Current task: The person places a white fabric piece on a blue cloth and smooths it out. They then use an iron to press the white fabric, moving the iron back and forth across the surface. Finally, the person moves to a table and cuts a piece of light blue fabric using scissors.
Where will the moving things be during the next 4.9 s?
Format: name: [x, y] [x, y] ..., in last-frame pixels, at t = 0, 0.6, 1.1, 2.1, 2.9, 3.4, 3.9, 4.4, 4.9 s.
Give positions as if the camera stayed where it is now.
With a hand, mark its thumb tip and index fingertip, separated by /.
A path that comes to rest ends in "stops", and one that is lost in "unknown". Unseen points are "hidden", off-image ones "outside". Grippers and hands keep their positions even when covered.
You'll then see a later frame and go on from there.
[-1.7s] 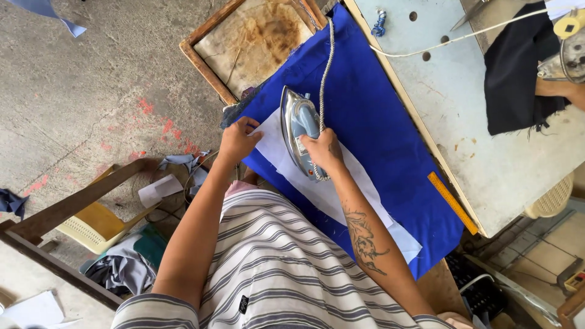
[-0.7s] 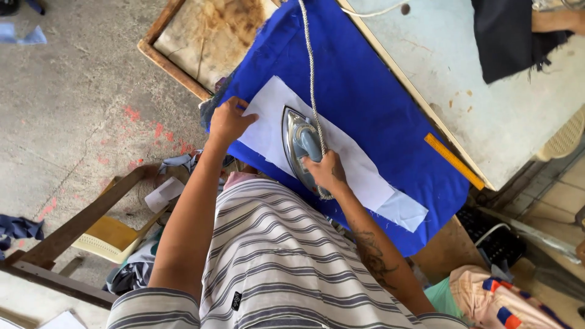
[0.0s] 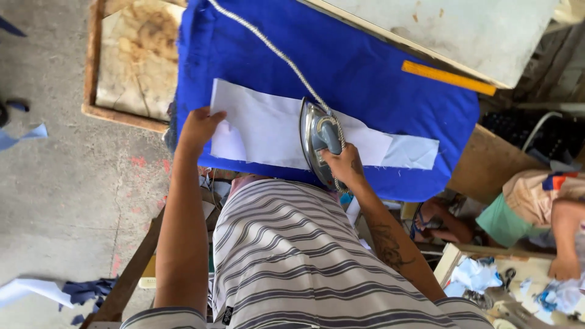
blue and silver clothes iron: [322, 142] [376, 153] [395, 156] [373, 151] [402, 144] [371, 150] [359, 145] [339, 144] [293, 131]
long white fabric piece: [291, 130] [298, 133] [290, 129] [271, 122] [268, 125] [269, 122] [265, 123] [267, 123] [258, 125]
left hand: [229, 114]/[222, 112] [225, 119]/[228, 122] [224, 143]/[217, 140] [243, 138]/[238, 139] [241, 139]/[239, 143] [239, 139]/[237, 145] [223, 136]/[224, 134] [209, 140]/[207, 138] [192, 139]/[193, 142]
right hand: [324, 152]/[328, 163] [372, 158]/[372, 170] [395, 161]/[397, 175] [373, 156]/[374, 169] [401, 146]/[402, 164] [370, 157]/[375, 170] [364, 153]/[378, 163] [346, 156]/[363, 156] [301, 142]/[317, 140]

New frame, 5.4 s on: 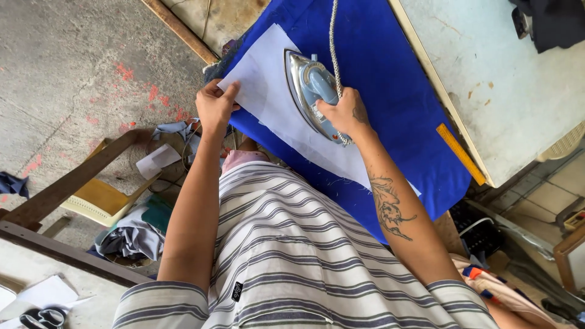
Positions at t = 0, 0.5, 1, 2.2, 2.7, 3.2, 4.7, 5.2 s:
blue and silver clothes iron: [314, 94] [301, 71] [287, 95] [268, 72] [267, 73] [276, 78] [297, 96] [290, 131]
long white fabric piece: [294, 114] [294, 120] [302, 133] [300, 132] [303, 134] [300, 138] [303, 125] [307, 110]
left hand: [234, 84]/[232, 84] [232, 86]/[231, 86] [230, 85]/[232, 88] [225, 75]/[232, 90] [229, 72]/[227, 94] [230, 79]/[234, 90] [235, 87]/[236, 91] [233, 88]/[234, 89]
right hand: [317, 103]/[328, 111] [306, 76]/[316, 85] [288, 106]/[302, 111] [264, 81]/[286, 37] [270, 74]/[268, 14] [276, 79]/[285, 88] [295, 104]/[303, 108] [293, 143]/[302, 137]

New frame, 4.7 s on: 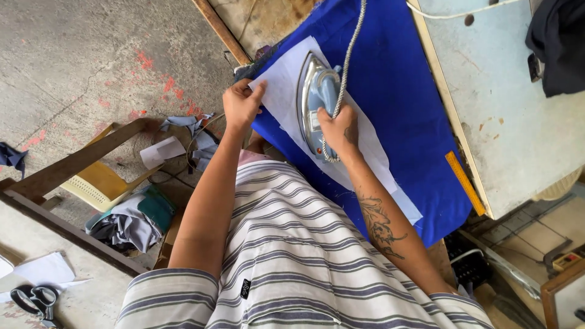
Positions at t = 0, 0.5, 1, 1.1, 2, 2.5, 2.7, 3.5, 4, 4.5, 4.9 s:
blue and silver clothes iron: [320, 103] [307, 136] [324, 155] [321, 144] [368, 170] [379, 203] [384, 209] [416, 209] [366, 173] [333, 121] [326, 84]
long white fabric piece: [320, 133] [327, 119] [325, 113] [323, 110] [339, 120] [330, 117] [323, 116] [328, 118] [326, 115] [318, 118] [321, 131]
left hand: [260, 87]/[260, 91] [259, 88]/[259, 88] [258, 89]/[258, 89] [259, 89]/[258, 90] [287, 104]/[282, 101] [285, 112]/[282, 105] [282, 114]/[280, 113] [296, 118]/[291, 120] [271, 79]/[270, 76] [269, 84]/[267, 79] [266, 80]/[266, 79]
right hand: [318, 110]/[324, 116] [309, 149]/[317, 144] [325, 166]/[336, 171] [324, 156]/[334, 162] [367, 182]/[365, 188] [377, 210]/[373, 215] [384, 217]/[380, 219] [411, 214]/[413, 225] [366, 183]/[370, 193] [333, 134]/[341, 141] [327, 92]/[334, 95]

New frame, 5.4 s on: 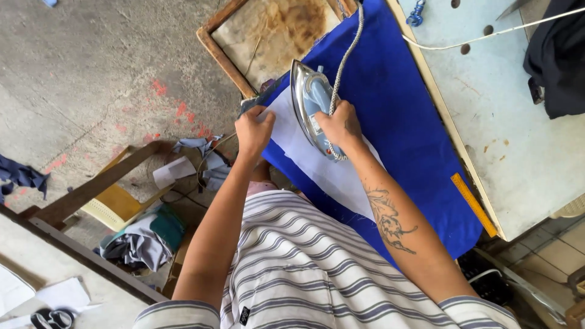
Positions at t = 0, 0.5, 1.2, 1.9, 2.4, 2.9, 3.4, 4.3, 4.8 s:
blue and silver clothes iron: [315, 108] [310, 127] [318, 121] [361, 178] [383, 222] [399, 235] [420, 238] [375, 209] [327, 176]
long white fabric piece: [322, 163] [328, 164] [325, 173] [332, 146] [336, 148] [327, 148] [340, 150] stops
left hand: [272, 114]/[271, 113] [271, 113]/[272, 111] [272, 115]/[273, 111] [287, 127]/[274, 118] [301, 140]/[293, 134] [288, 151]/[285, 150] [303, 150]/[298, 153] [281, 127]/[279, 123] [265, 123]/[266, 117]
right hand: [316, 117]/[325, 117] [310, 142]/[317, 141] [319, 132]/[323, 131] [363, 192]/[362, 198] [381, 235]/[379, 241] [397, 245]/[396, 247] [417, 246]/[416, 253] [376, 224]/[380, 229] [326, 193]/[337, 195]

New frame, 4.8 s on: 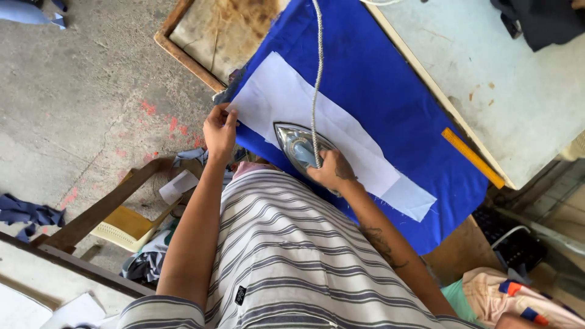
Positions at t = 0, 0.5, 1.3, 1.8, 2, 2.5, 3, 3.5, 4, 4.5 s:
blue and silver clothes iron: [306, 153] [282, 124] [285, 96] [294, 98] [298, 103] [312, 121] [290, 94] [286, 134] [292, 150] [281, 104]
long white fabric piece: [314, 123] [311, 121] [304, 145] [311, 147] [312, 147] [304, 140] [317, 145] [311, 125] [306, 120] [310, 144]
right hand: [308, 169]/[320, 170] [281, 136]/[289, 137] [286, 101]/[292, 100] [294, 105]/[300, 105] [297, 113]/[303, 112] [311, 131]/[317, 131] [291, 104]/[298, 104] [289, 148]/[300, 147] [297, 164]/[310, 160] [286, 114]/[293, 117]

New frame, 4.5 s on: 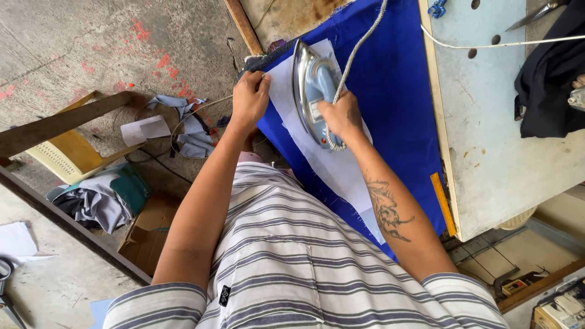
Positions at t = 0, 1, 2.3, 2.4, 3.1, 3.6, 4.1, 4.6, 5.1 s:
blue and silver clothes iron: [317, 93] [334, 139] [335, 183] [336, 172] [352, 182] [365, 203] [371, 212] [408, 232] [380, 217]
long white fabric piece: [324, 142] [330, 128] [333, 130] [333, 130] [340, 133] [356, 136] [344, 132] stops
left hand: [265, 73]/[269, 78] [284, 87]/[266, 97] [238, 202]/[234, 201] [235, 176]/[234, 176] [278, 76]/[269, 68] [300, 92]/[300, 86] [290, 100]/[290, 97] [289, 98]/[290, 97] [293, 98]/[295, 93]
right hand: [320, 105]/[322, 110] [330, 148]/[334, 153] [334, 193]/[337, 187] [334, 184]/[336, 178] [347, 192]/[347, 197] [361, 211]/[357, 215] [366, 222]/[362, 226] [400, 234]/[400, 242] [376, 224]/[377, 235]

